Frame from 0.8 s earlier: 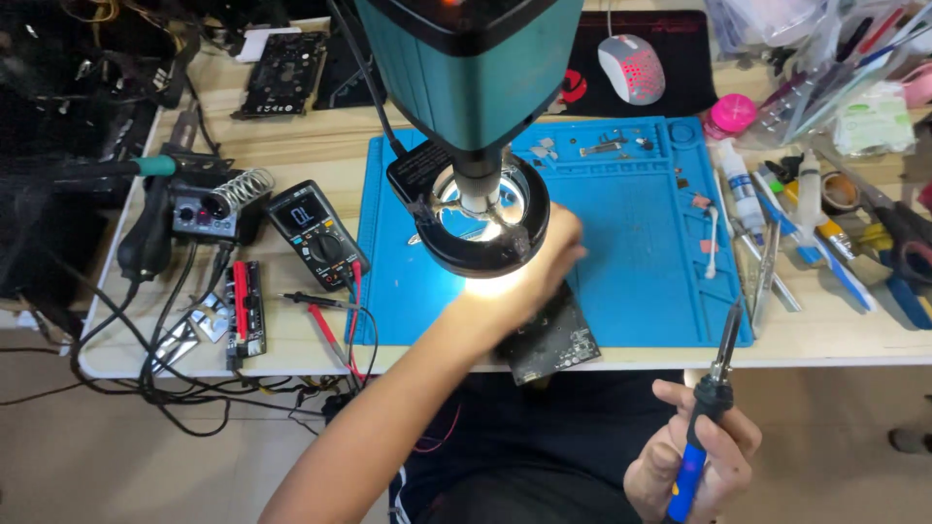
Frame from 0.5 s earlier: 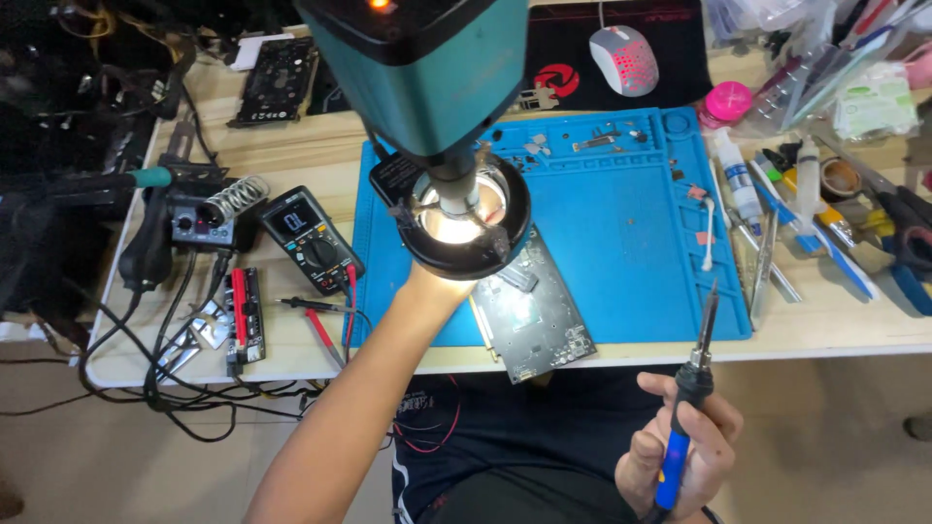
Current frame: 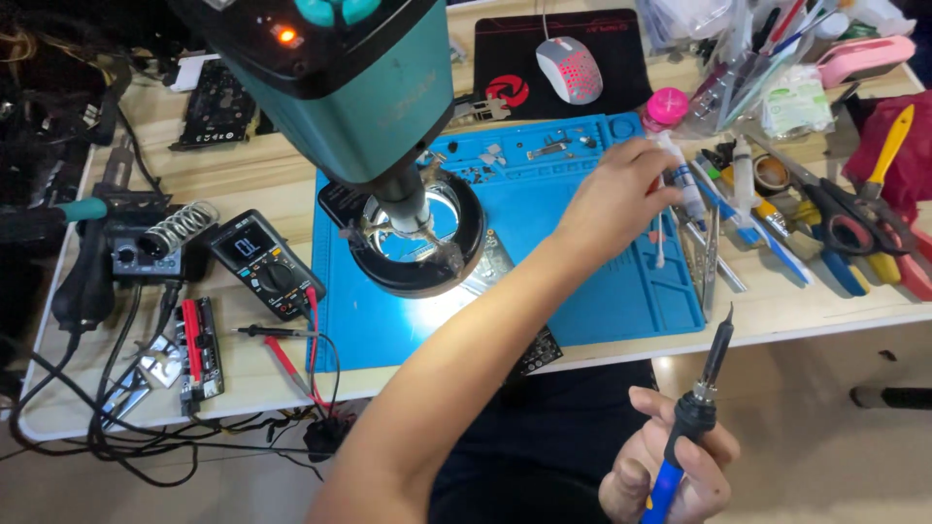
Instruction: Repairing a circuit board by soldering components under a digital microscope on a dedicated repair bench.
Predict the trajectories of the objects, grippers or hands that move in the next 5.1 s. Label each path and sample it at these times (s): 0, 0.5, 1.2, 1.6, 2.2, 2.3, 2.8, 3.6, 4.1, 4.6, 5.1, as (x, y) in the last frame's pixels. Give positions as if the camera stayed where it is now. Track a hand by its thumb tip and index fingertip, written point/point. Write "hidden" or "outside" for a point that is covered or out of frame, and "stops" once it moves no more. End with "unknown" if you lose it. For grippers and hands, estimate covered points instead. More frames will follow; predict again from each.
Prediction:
blue-handled soldering iron: (690, 424) (723, 425) (575, 351) (518, 337) stops
left hand: (681, 195)/(679, 165) (737, 169)/(737, 150) (433, 330)/(422, 317) (422, 309)/(425, 303) (419, 314)/(425, 301) (424, 313)/(425, 304) (421, 313)/(421, 316) (420, 317)/(416, 322) (417, 317)/(412, 326) (417, 313)/(412, 322) (416, 313)/(418, 314)
right hand: (644, 461)/(692, 447) (697, 468)/(695, 431) (581, 394)/(586, 350) (515, 334)/(508, 319) (510, 339)/(501, 325) stops

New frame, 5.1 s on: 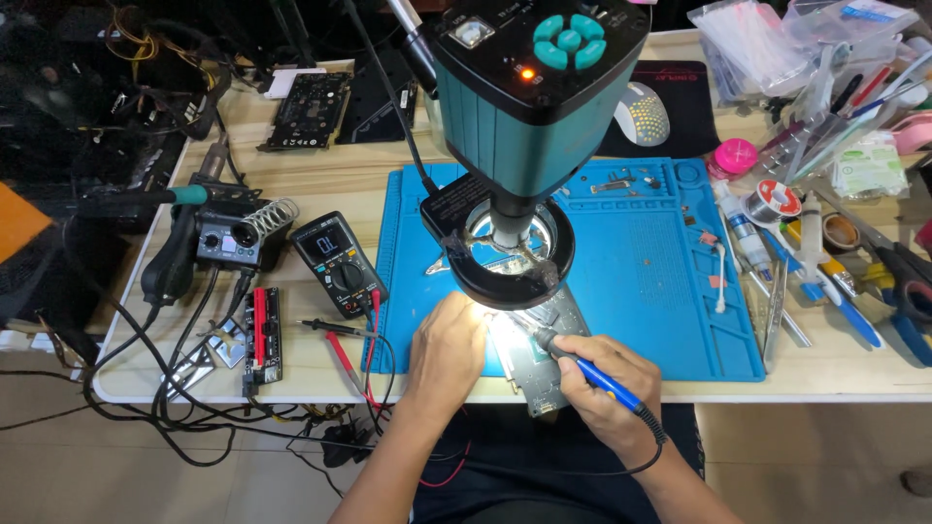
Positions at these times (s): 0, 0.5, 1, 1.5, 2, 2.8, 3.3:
blue-handled soldering iron: (571, 357) (573, 357) (575, 357) (588, 357) (588, 357) (590, 359) (600, 366)
right hand: (565, 358)/(557, 344) (567, 358)/(560, 343) (569, 358)/(563, 341) (574, 360)/(578, 335) (574, 362)/(579, 335) (578, 365)/(584, 337) (587, 389)/(590, 352)

